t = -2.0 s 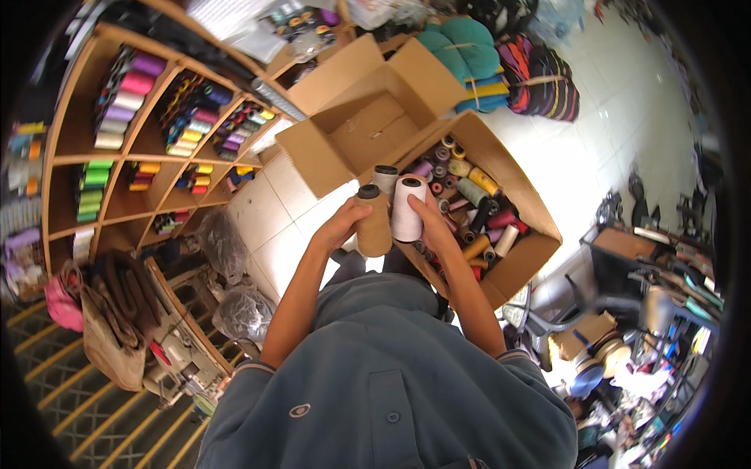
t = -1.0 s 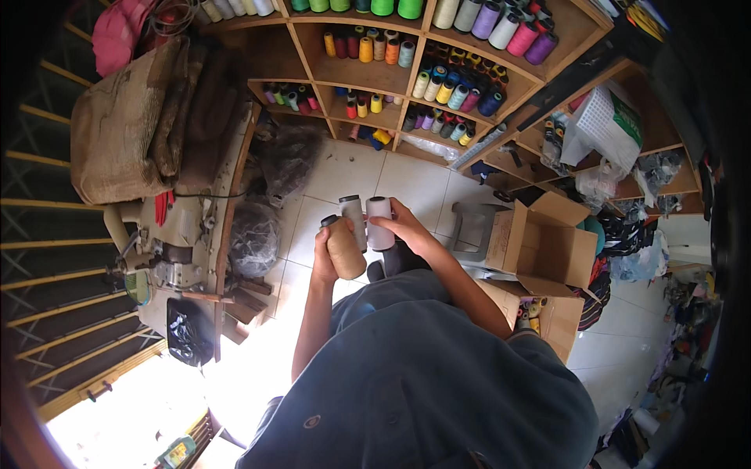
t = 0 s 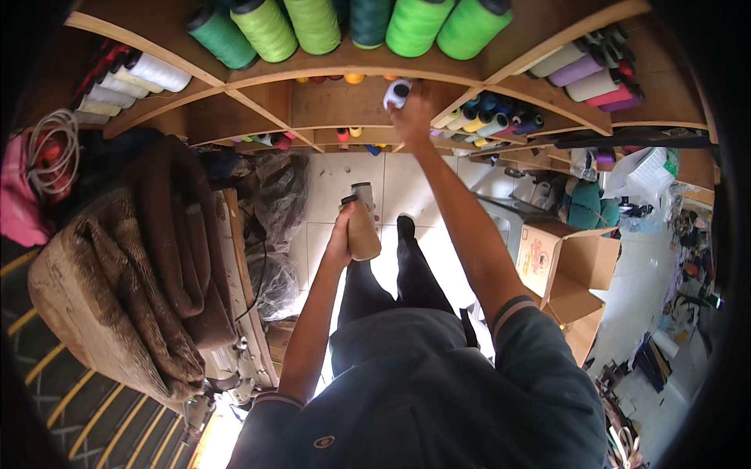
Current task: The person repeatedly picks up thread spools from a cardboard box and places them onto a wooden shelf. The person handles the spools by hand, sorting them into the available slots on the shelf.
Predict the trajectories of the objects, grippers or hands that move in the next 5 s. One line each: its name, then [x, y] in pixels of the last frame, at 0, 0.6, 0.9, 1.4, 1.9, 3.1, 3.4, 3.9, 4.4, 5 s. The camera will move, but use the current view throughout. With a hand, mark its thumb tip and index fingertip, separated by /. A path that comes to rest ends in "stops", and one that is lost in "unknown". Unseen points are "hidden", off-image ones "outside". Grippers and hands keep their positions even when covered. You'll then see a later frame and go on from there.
white thread spool: [398, 95] [409, 84] [405, 86] [415, 87] [415, 87] [415, 87] [415, 87] [415, 87] hidden hidden
grey thread spool: [364, 197] [353, 203] [355, 190] [371, 139] [386, 92] [394, 82] [394, 82] [394, 82] [392, 83] [393, 92]
thick tan thread spool: [360, 229] [347, 236] [345, 220] [347, 160] [346, 173] [356, 141] [361, 101] [373, 81] stops
left hand: [348, 202]/[366, 209] [339, 211]/[356, 219] [334, 190]/[357, 199] [329, 132]/[353, 134] [333, 146]/[361, 143] [335, 113]/[357, 119] [369, 99]/[363, 92] [385, 86]/[371, 61] [382, 88]/[372, 62] [375, 87]/[371, 65]
right hand: [392, 102]/[410, 86] [411, 87]/[424, 70] [410, 94]/[414, 71] [367, 156]/[375, 137] [397, 91]/[394, 77] [347, 151]/[363, 122] [356, 122]/[376, 101] [375, 118]/[387, 106] [396, 91]/[398, 71] [398, 97]/[394, 79]

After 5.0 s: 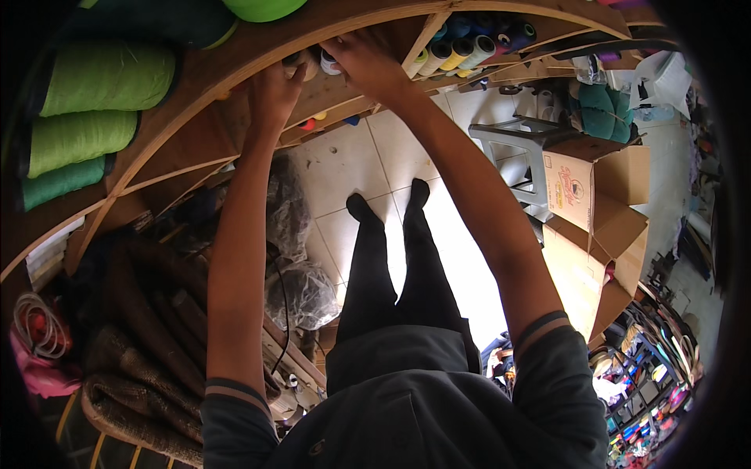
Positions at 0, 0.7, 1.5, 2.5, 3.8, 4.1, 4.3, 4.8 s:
white thread spool: hidden hidden [284, 116] [288, 105] [333, 77] [331, 76] [336, 79] [338, 80]
grey thread spool: [331, 62] [345, 122] [348, 44] hidden hidden hidden hidden [360, 35]
thick tan thread spool: [302, 64] [301, 65] [300, 65] [317, 61] [364, 77] [361, 73] [365, 75] [369, 67]
left hand: [308, 65]/[289, 43] [333, 96]/[345, 65] [294, 131]/[276, 104] [298, 120]/[281, 91] [346, 89]/[332, 61] [344, 89]/[328, 62] [347, 92]/[330, 65] [353, 99]/[330, 78]
right hand: [341, 64]/[325, 46] [356, 122]/[344, 106] [340, 31]/[341, 15] [328, 61]/[316, 48] [385, 85]/[372, 61] [380, 84]/[364, 52] [380, 86]/[363, 53] [410, 161]/[405, 131]

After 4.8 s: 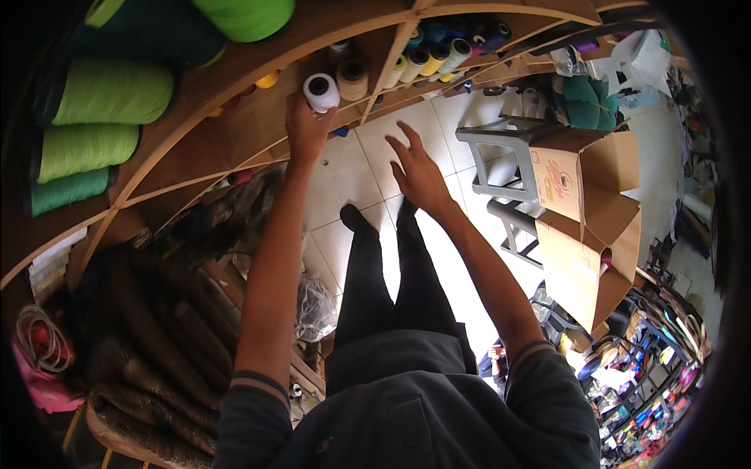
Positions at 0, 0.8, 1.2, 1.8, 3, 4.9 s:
left hand: [338, 110]/[314, 92] [341, 97]/[308, 80] [330, 124]/[299, 102] [461, 242]/[465, 234] [581, 273]/[587, 268] [618, 270]/[607, 274]
right hand: [396, 166]/[389, 138] [354, 124]/[357, 95] [407, 164]/[409, 139] [578, 286]/[595, 279] [576, 284]/[579, 282] [628, 286]/[616, 267]

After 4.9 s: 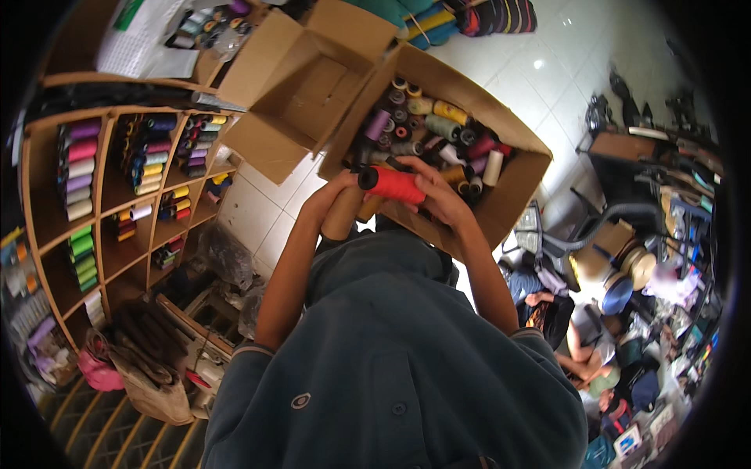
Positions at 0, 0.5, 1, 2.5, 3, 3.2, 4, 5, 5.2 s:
bright red thread spool: [393, 185] [286, 209] [200, 242] [132, 199] [138, 196] [139, 195] [131, 203] stops
slim tan thread spool: [341, 213] [199, 296] [191, 331] [125, 276] [136, 281] [137, 282] [131, 278] [126, 254] [122, 243]
mustard thread spool: [370, 208] [228, 253] [201, 298] [129, 254] [141, 259] [142, 260] [140, 252] [136, 211] [136, 214]
left hand: [360, 174]/[372, 184] [203, 263]/[232, 267] [192, 310]/[211, 305] [124, 253]/[132, 250] [136, 258]/[145, 257] [138, 259]/[146, 258] [134, 254]/[142, 252] [135, 237]/[138, 233] [128, 224]/[129, 222]
right hand: [417, 179]/[397, 162] [280, 228]/[273, 204] [198, 246]/[187, 229] [128, 195]/[125, 187] [129, 190]/[124, 185] [130, 191]/[126, 186] [136, 246]/[138, 238] [132, 205]/[129, 198] [133, 207]/[130, 202]

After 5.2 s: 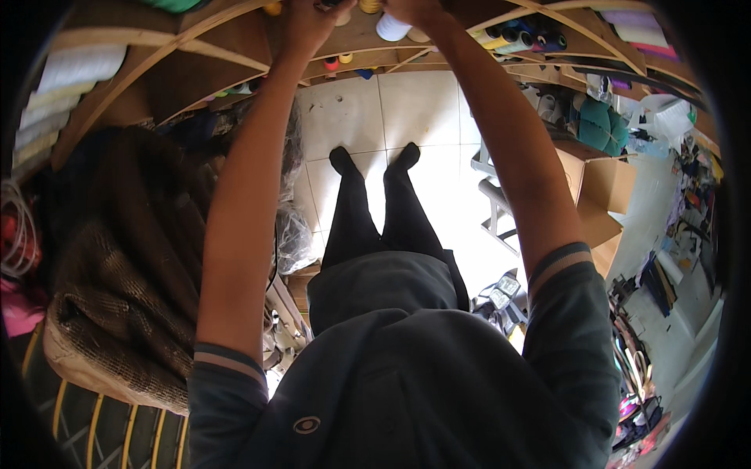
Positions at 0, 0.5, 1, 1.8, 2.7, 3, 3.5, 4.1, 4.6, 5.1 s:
slim tan thread spool: [337, 12] [358, 2] [364, 3] [383, 0] [383, 0] hidden hidden hidden hidden hidden
left hand: outside outside outside [384, 63]/[389, 41] [390, 44]/[388, 20] [411, 31]/[422, 2] [412, 20]/outside [408, 23]/outside [473, 172]/[477, 170] [563, 266]/[573, 269]
right hand: outside [391, 9]/outside outside [466, 184]/[473, 167] [504, 231]/[515, 220] [478, 141]/[490, 122] [454, 83]/[468, 60] [490, 115]/[503, 101] [548, 264]/[569, 268] [539, 290]/[561, 289]

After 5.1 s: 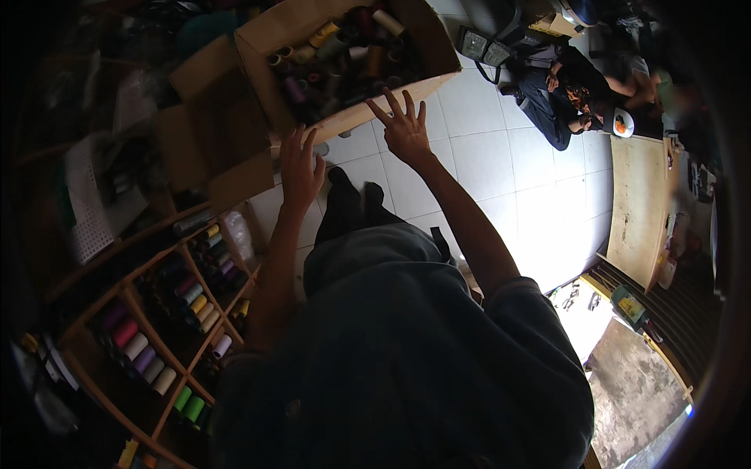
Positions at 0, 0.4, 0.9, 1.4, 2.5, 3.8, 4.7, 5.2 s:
red thread spool with black core: hidden hidden hidden hidden [381, 93] [349, 83] [343, 81] [343, 72]
dark red thread spool: hidden hidden hidden hidden hidden [366, 69] [393, 58] [409, 52]
left hand: [318, 153]/[314, 133] [352, 130]/[345, 118] [338, 121]/[339, 125] [356, 136]/[353, 120] [387, 98]/[366, 90] [360, 86]/[345, 82] [352, 71]/[357, 73] [350, 61]/[358, 60]
right hand: [393, 127]/[375, 96] [413, 109]/[408, 89] [363, 116]/[360, 121] [403, 113]/[394, 116] [378, 77]/[380, 71] [366, 57]/[369, 50] [381, 66]/[380, 61] [389, 54]/[385, 51]

